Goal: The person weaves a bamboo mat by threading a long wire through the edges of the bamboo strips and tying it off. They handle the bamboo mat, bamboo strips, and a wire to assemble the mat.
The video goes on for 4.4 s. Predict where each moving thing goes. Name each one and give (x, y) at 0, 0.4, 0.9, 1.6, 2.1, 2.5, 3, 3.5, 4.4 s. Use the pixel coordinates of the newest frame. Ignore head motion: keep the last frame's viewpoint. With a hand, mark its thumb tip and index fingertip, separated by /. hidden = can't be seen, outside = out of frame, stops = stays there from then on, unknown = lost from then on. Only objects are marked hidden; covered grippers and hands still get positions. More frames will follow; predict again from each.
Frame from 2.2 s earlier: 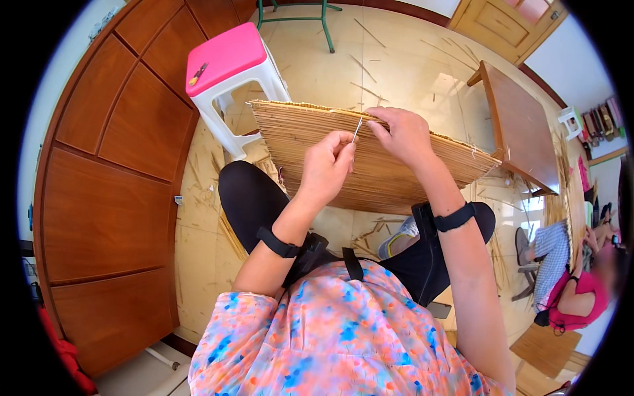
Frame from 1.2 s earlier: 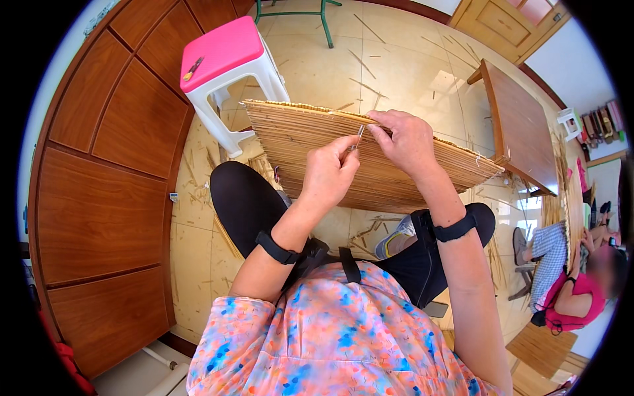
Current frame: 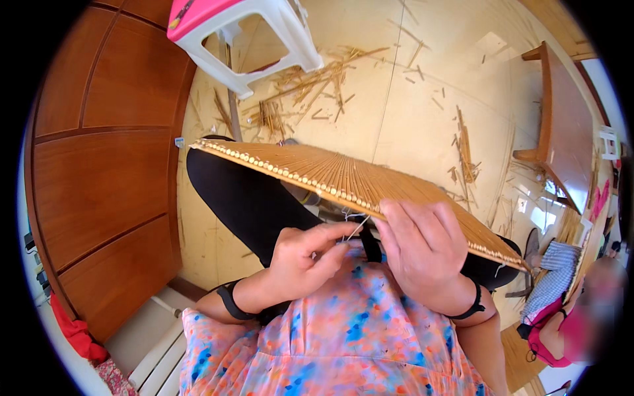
woven bamboo mat: (357, 178) (359, 176) (359, 178) (356, 182) (355, 184) (355, 189) (356, 190) (348, 183) (368, 116)
long metal needle: (357, 229) (360, 259) hidden hidden (353, 267) (347, 272) (346, 273) (357, 261) (406, 140)
white thread: (349, 215) hidden hidden hidden hidden hidden hidden hidden (397, 199)
left hand: (343, 245)/(354, 225) (345, 273)/(356, 253) (347, 276)/(356, 257) (350, 279)/(352, 265) (348, 274)/(357, 248) (339, 282)/(350, 258) (338, 287)/(353, 257) (344, 279)/(360, 243) (394, 164)/(405, 126)
right hand: (391, 224)/(391, 200) (395, 252)/(394, 237) (387, 261)/(383, 240) (382, 271)/(381, 246) (386, 270)/(383, 246) (388, 273)/(384, 248) (385, 272)/(380, 250) (394, 257)/(387, 231) (437, 131)/(433, 110)

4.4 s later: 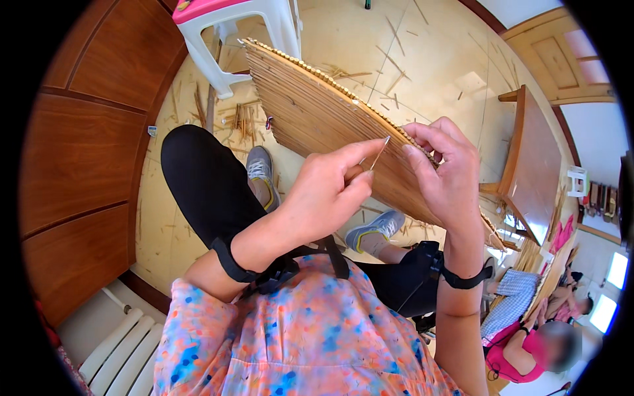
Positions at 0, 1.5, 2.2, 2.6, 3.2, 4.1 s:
woven bamboo mat: (347, 129) (345, 148) (328, 201) (324, 202) (328, 203) (327, 206)
long metal needle: (378, 155) (365, 180) (309, 282) (309, 290) (312, 285) (314, 286)
white thread: (365, 210) (357, 195) hidden hidden hidden hidden
left hand: (365, 177)/(379, 143) (353, 202)/(367, 172) (298, 292)/(319, 271) (300, 299)/(317, 277) (303, 296)/(311, 289) (305, 291)/(312, 284)
right hand: (409, 151)/(408, 131) (393, 176)/(394, 155) (352, 287)/(347, 258) (346, 298)/(341, 268) (348, 290)/(345, 265) (342, 298)/(340, 269)

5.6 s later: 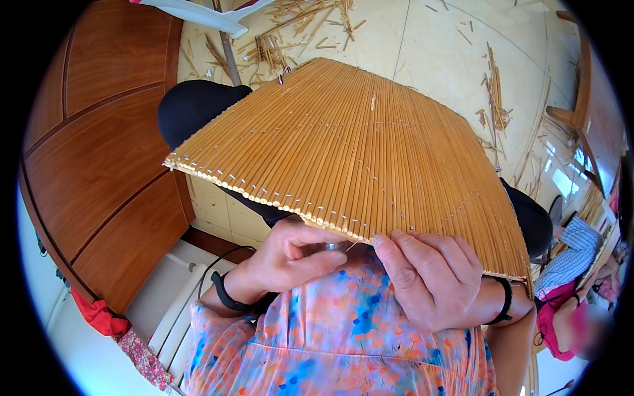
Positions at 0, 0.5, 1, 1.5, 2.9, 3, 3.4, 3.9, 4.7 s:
woven bamboo mat: (359, 141) (362, 140) (362, 139) (359, 142) (412, 112) (436, 129) (530, 158) (529, 160) (455, 98)
white thread: hidden hidden hidden hidden (439, 135) (462, 135) hidden hidden hidden
left hand: (337, 261)/(360, 235) (343, 254)/(359, 234) (345, 248)/(362, 226) (342, 249)/(353, 244) (288, 102)/(261, 48) (309, 102)/(298, 64) (419, 219)/(414, 215) (453, 258)/(454, 260) (432, 310)/(437, 313)
right hand: (392, 262)/(388, 236) (388, 266)/(386, 239) (391, 263)/(387, 233) (390, 263)/(385, 231) (487, 138)/(485, 116) (506, 136)/(503, 115) (558, 144)/(556, 148) (574, 181)/(567, 169) (581, 212)/(585, 180)

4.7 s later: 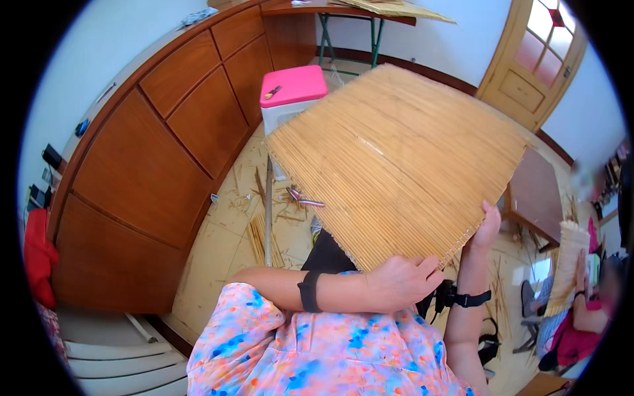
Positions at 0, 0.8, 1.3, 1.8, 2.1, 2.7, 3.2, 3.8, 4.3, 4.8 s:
woven bamboo mat: (391, 163) (348, 147) (357, 152) (361, 149) (363, 147) (363, 149) (360, 154) stops
long metal needle: hidden hidden hidden hidden hidden (399, 155) (371, 84) (291, 60) (300, 50) hidden
white thread: hidden hidden hidden hidden hidden (415, 173) (394, 143) (340, 157) (343, 147) (376, 164)
left hand: (421, 291)/(423, 278) (373, 254)/(375, 240) (394, 202)/(400, 193) (395, 203)/(397, 198) (393, 202)/(396, 197) (400, 146)/(401, 148) (367, 81)/(381, 86) (286, 61)/(294, 63) (294, 49)/(303, 53) (374, 180)/(378, 181)
right hand: (484, 202)/(478, 191) (423, 175)/(419, 166) (416, 182)/(407, 179) (400, 207)/(401, 207) (399, 207)/(399, 208) (402, 208)/(397, 214) (397, 208)/(394, 215) (398, 209)/(396, 215) (398, 208)/(398, 213) (394, 214)/(396, 214)

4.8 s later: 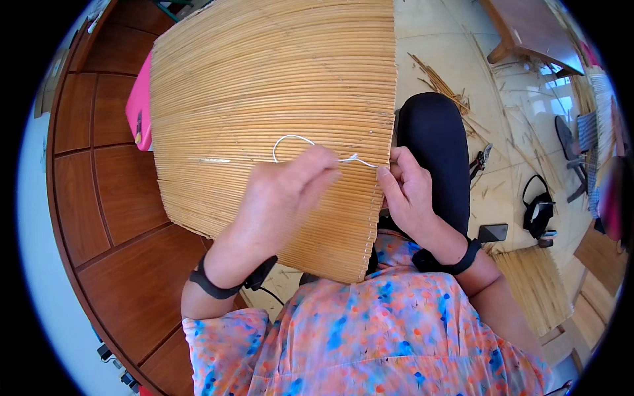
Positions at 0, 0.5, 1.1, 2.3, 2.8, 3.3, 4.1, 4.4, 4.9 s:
long metal needle: hidden hidden (321, 150) (364, 167) stops
white thread: (297, 138) (303, 136) (352, 158) (313, 142) stops
left hand: (313, 167)/(321, 166) (348, 177)/(344, 171) (322, 149)/(325, 143) (328, 183)/(350, 164) unknown

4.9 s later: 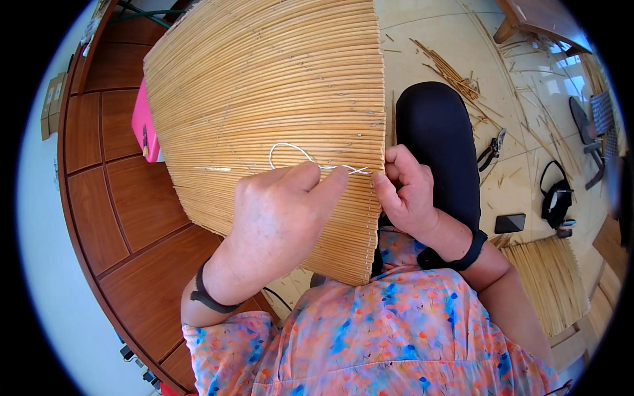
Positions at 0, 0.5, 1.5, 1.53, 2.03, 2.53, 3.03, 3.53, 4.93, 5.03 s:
woven bamboo mat: (270, 129) (271, 129) (275, 118) (275, 118) (276, 118) (278, 117) (277, 116) (268, 118) (29, 240) hidden
left hand: (319, 189)/(340, 169) (320, 190)/(341, 171) (336, 188)/(341, 187) (336, 187)/(341, 186) (347, 183)/(353, 183) (346, 185)/(349, 185) (344, 183)/(349, 174) (367, 178)/(366, 172) (90, 308)/(78, 305) (78, 311)/(66, 307)
right hand: (374, 173)/(376, 163) (373, 174)/(377, 163) (364, 175)/(379, 166) (365, 175)/(379, 166) (367, 179)/(380, 164) (367, 183)/(381, 163) (362, 186)/(374, 191) (364, 192)/(374, 189) unknown

